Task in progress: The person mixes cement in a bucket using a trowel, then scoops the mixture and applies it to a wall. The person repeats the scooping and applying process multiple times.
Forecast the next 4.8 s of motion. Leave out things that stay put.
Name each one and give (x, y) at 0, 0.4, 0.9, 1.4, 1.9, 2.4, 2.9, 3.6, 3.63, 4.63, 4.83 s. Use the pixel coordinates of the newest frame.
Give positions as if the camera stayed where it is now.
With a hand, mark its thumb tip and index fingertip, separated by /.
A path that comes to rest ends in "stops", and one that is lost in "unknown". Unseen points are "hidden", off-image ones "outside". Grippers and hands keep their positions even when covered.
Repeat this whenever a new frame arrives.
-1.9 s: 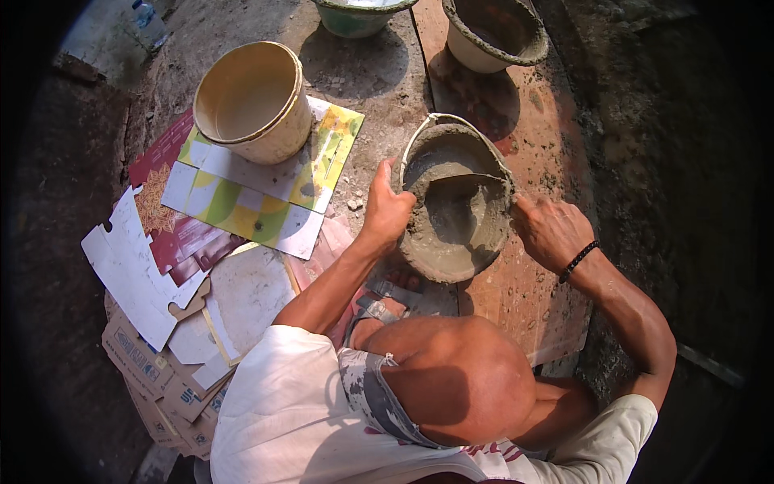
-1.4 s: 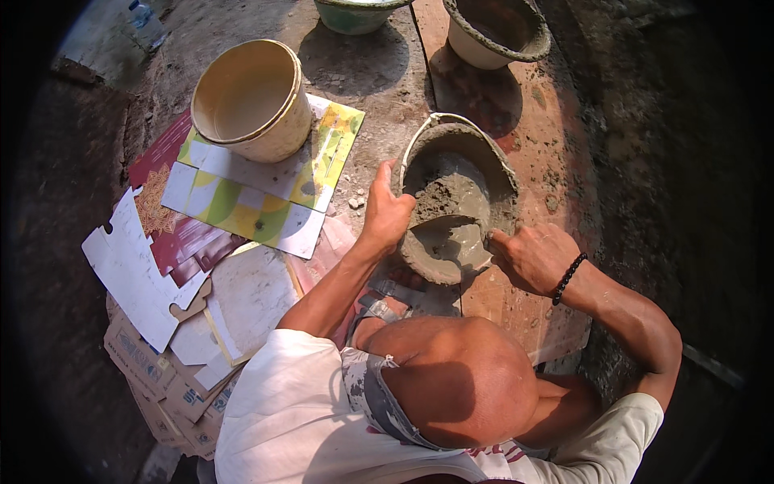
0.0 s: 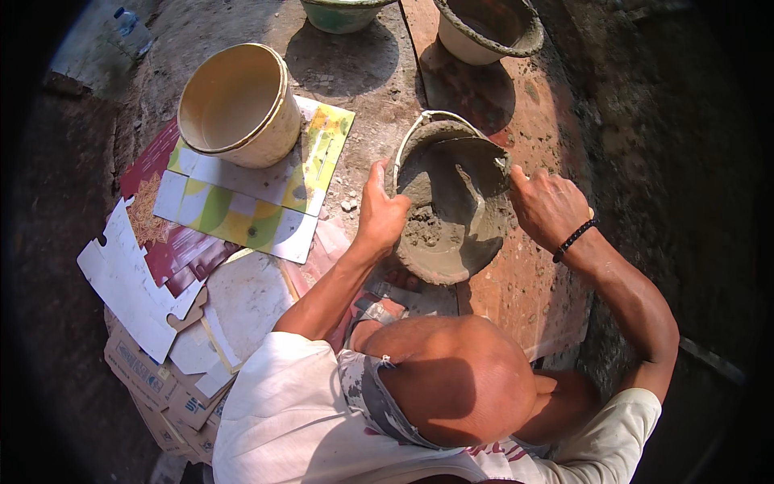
trowel with wooden handle: (474, 148) (453, 208) (466, 167) (453, 202) (463, 166) (442, 208) (459, 173) (443, 192) (446, 182) (461, 155) (466, 171)
right hand: (520, 195)/(523, 191) (501, 247)/(508, 235) (507, 198)/(510, 192) (495, 240)/(500, 231) (503, 201)/(507, 197) (480, 243)/(485, 236) (498, 204)/(502, 203) (485, 218)/(487, 214) (487, 211)/(488, 206) (515, 192)/(519, 190) (495, 206)/(500, 204)

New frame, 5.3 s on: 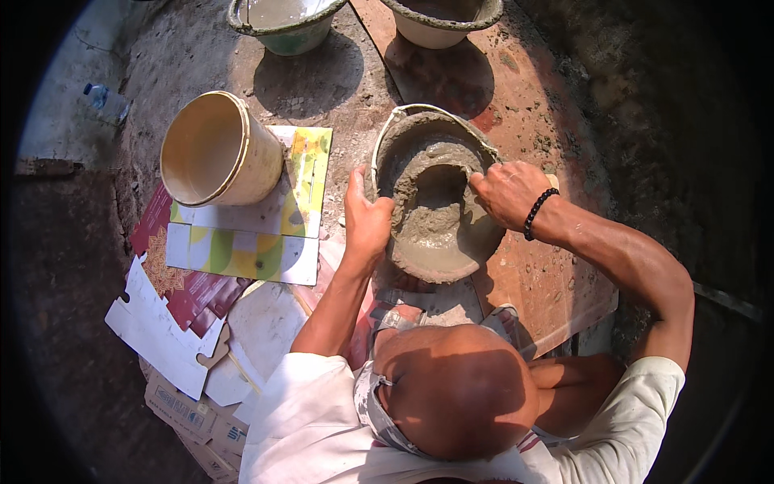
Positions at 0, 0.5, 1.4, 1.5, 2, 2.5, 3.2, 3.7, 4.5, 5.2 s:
cement-coated bucket with white handle: (439, 196) (431, 200) (433, 201) (440, 199) (444, 198) (437, 199) (431, 198) (422, 201) (420, 202) (438, 202)
trowel with wooden handle: (445, 171) (438, 214) (437, 215) (441, 206) (454, 193) (446, 157) (460, 171) (544, 162) (520, 223) (450, 196)
left hand: (387, 204)/(378, 168) (378, 210)/(369, 172) (382, 212)/(376, 178) (384, 210)/(380, 175) (392, 209)/(386, 172) (389, 209)/(377, 172) (381, 205)/(367, 170) (364, 216)/(352, 178) (365, 216)/(347, 178) (386, 216)/(378, 179)
right hand: (488, 193)/(492, 189) (496, 239)/(500, 234) (497, 242)/(501, 233) (492, 227)/(495, 221) (491, 225)/(496, 220) (497, 192)/(504, 185) (520, 210)/(525, 204) (566, 213)/(562, 213) (537, 283)/(536, 285) (489, 234)/(492, 229)

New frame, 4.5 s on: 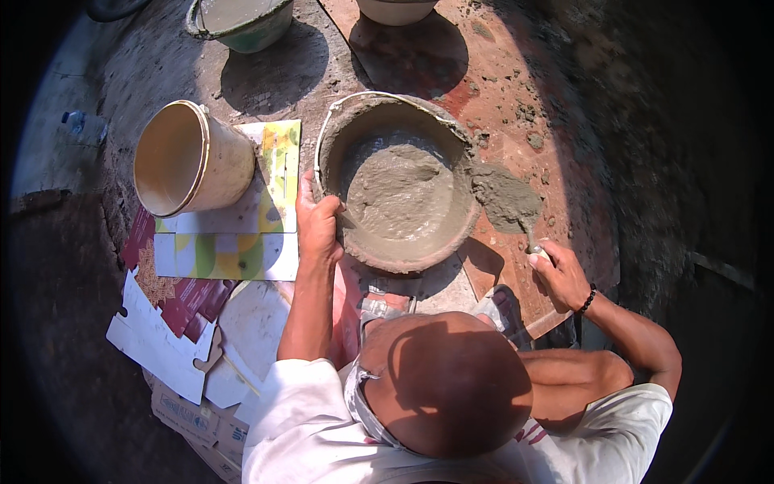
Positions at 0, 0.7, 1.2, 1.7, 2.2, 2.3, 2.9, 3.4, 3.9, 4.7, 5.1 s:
cement-coated bucket with white handle: (398, 184) (415, 183) (417, 179) (420, 181) (411, 178) (414, 177) (422, 179) (406, 177) (405, 175) (404, 176) (399, 175)
trowel with wooden handle: (508, 200) (429, 175) (421, 157) (420, 135) (428, 194) (431, 164) (439, 161) (405, 188) (411, 173) (413, 177) (414, 156)
left hand: (340, 203)/(321, 165) (361, 202)/(350, 163) (363, 196)/(352, 158) (369, 199)/(359, 160) (355, 189)/(344, 151) (355, 191)/(345, 155) (380, 194)/(368, 155) (349, 189)/(334, 156) (348, 189)/(330, 155) (346, 193)/(328, 182) (351, 176)/(344, 172)
right hand: (529, 264)/(529, 265) (473, 214)/(477, 208) (463, 183)/(468, 180) (458, 161)/(463, 159) (490, 200)/(489, 189) (496, 174)/(499, 163) (470, 184)/(474, 180) (450, 209)/(459, 202) (463, 200)/(466, 194) (461, 207)/(464, 203) (465, 177)/(467, 174)

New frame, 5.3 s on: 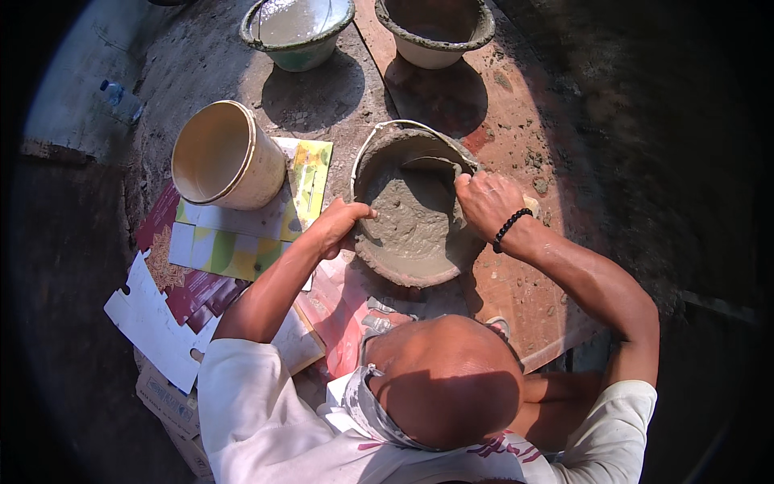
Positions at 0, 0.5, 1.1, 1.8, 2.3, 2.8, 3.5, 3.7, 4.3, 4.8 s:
cement-coated bucket with white handle: (418, 206) (418, 207) (416, 203) (416, 205) (434, 215) (434, 214) (433, 214) (435, 211) (466, 243) hidden
trowel with wooden handle: (434, 165) (444, 208) (422, 219) (424, 219) (457, 180) (460, 199) (445, 208) (454, 209) (618, 262) hidden
left hand: (377, 210)/(378, 217) (367, 213)/(371, 221) (375, 232)/(375, 234) (387, 237)/(390, 238) (402, 250)/(406, 237) (394, 249)/(395, 238) (395, 246)/(394, 234) (394, 242)/(394, 232) (418, 289)/(410, 264) unknown
right hand: (469, 199)/(472, 198) (463, 230)/(466, 228) (451, 248)/(454, 244) (458, 245)/(463, 240) (486, 218)/(488, 215) (496, 225)/(497, 219) (500, 236)/(498, 222) (514, 234)/(508, 216) (644, 324)/(646, 308) unknown

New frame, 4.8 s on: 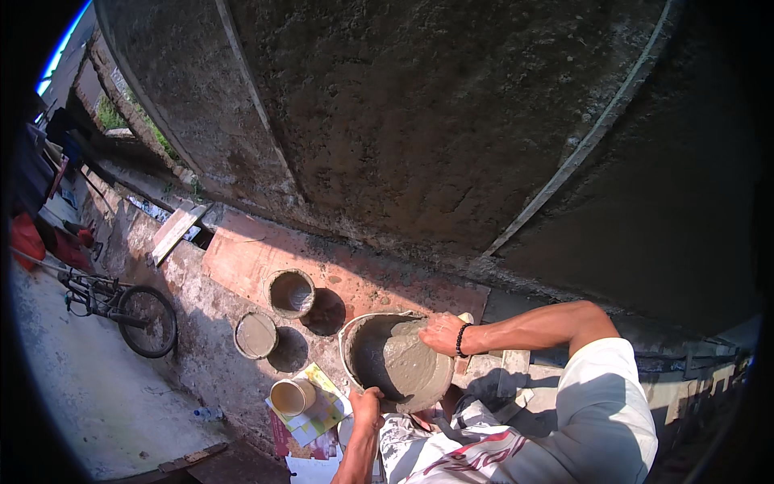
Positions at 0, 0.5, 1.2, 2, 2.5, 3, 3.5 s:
cement-coated bucket with white handle: (398, 361) (427, 346) (432, 361) (461, 328) (476, 316) (465, 323) (449, 336)
trowel with wooden handle: (409, 330) (442, 356) (498, 344) (494, 286) (493, 330) (488, 320) (539, 259)
left hand: (379, 388)/(374, 381) (394, 374)/(390, 365) (405, 379)/(401, 378) (441, 363)/(427, 341) (448, 352)/(435, 326) (439, 360)/(425, 331) (430, 368)/(416, 347)
right hand: (438, 340)/(433, 334) (488, 371)/(487, 354) (600, 322)/(584, 287) (553, 278)/(544, 264) (539, 335)/(525, 326) (547, 320)/(533, 307) (616, 242)/(598, 227)

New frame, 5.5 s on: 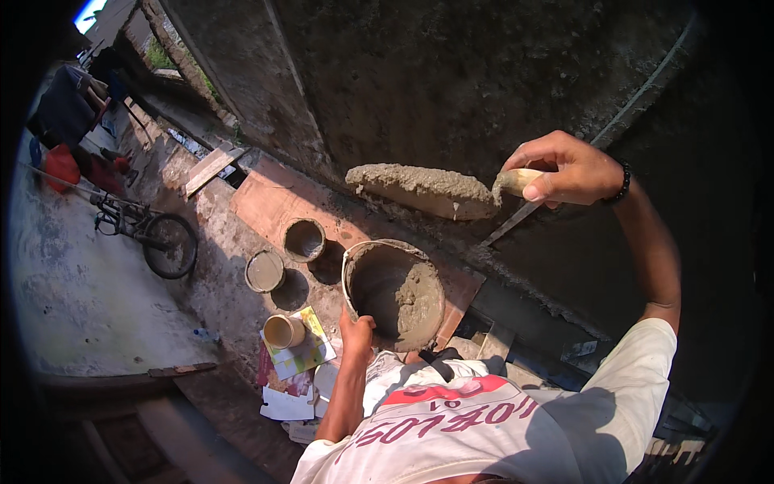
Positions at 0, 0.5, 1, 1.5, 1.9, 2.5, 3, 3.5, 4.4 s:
cement-coated bucket with white handle: (394, 295) (414, 289) (401, 278) (369, 292) (355, 297) (365, 295) (389, 282) (382, 291) (385, 307)
trowel with wooden handle: (429, 191) (458, 192) (424, 295) (382, 299) (345, 266) outside (404, 245) (394, 314) (444, 299)
left hand: (372, 319)/(364, 301) (385, 313)/(373, 281) (373, 299)/(364, 262) (343, 314)/(337, 286) (327, 315)/(317, 287) (340, 318)/(329, 293) (358, 305)/(349, 271) (350, 306)/(348, 272) (354, 330)/(350, 307)
right hand: (536, 184)/(521, 164) (524, 214)/(518, 199) (453, 298)/(448, 290) (430, 311)/(426, 298) (428, 283)/(417, 248) (529, 1)/outside (453, 251)/(452, 242) (423, 323)/(418, 312) (567, 316)/(558, 270)

